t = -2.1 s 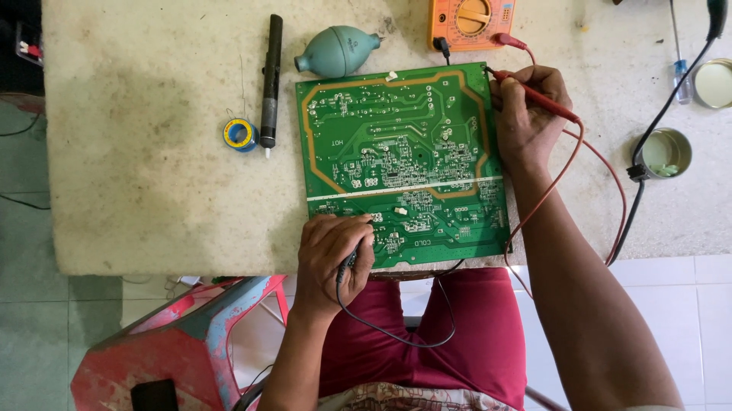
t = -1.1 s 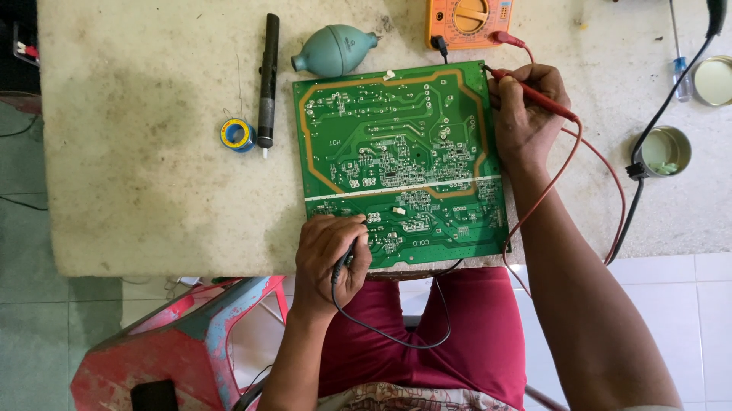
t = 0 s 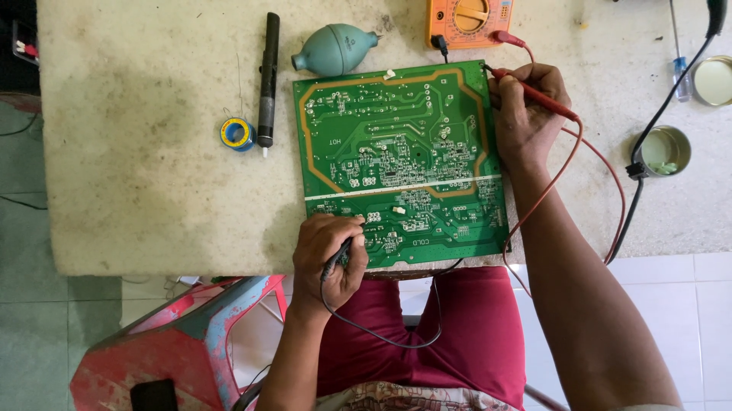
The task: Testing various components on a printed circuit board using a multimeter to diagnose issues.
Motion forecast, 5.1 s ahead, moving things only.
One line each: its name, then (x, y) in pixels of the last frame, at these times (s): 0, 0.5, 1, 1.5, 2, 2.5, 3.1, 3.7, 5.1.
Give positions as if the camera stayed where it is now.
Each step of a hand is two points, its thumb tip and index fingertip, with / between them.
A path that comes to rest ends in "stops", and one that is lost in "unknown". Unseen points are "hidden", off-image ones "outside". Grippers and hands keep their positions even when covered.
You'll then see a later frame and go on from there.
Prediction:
black multimeter probe: (341, 251) (343, 251) (343, 251) (346, 248) (347, 249) (347, 249) (349, 247) (359, 250) (369, 256)
left hand: (358, 238)/(359, 234) (359, 237)/(362, 233) (358, 235)/(362, 233) (366, 238)/(369, 232) (368, 236)/(371, 232) (367, 236)/(370, 231) (367, 245)/(368, 240) (378, 248)/(383, 242) (386, 250)/(385, 247)

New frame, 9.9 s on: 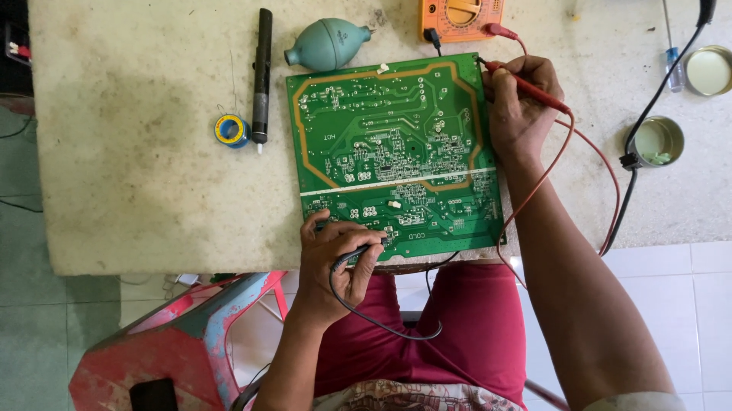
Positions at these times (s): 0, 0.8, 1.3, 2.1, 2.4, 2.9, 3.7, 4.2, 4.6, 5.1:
black multimeter probe: (357, 251) (360, 250) (344, 250) (337, 247) (338, 246) stops
left hand: (377, 247)/(380, 246) (379, 246)/(382, 245) (360, 247)/(366, 247) (351, 242)/(358, 240) (353, 241)/(360, 241) (353, 242)/(359, 240) (355, 241)/(361, 238) stops

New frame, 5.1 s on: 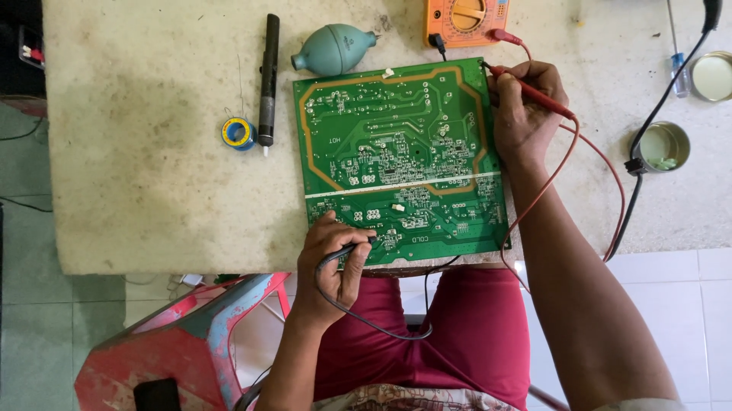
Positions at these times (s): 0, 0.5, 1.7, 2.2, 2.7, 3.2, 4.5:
black multimeter probe: (347, 249) (350, 249) (339, 250) (308, 261) (308, 263) (311, 261) (317, 269)
left hand: (363, 244)/(365, 243) (365, 244)/(371, 244) (353, 248)/(359, 242) (320, 259)/(324, 251) (325, 259)/(327, 249) (324, 258)/(327, 251) (326, 268)/(330, 261)

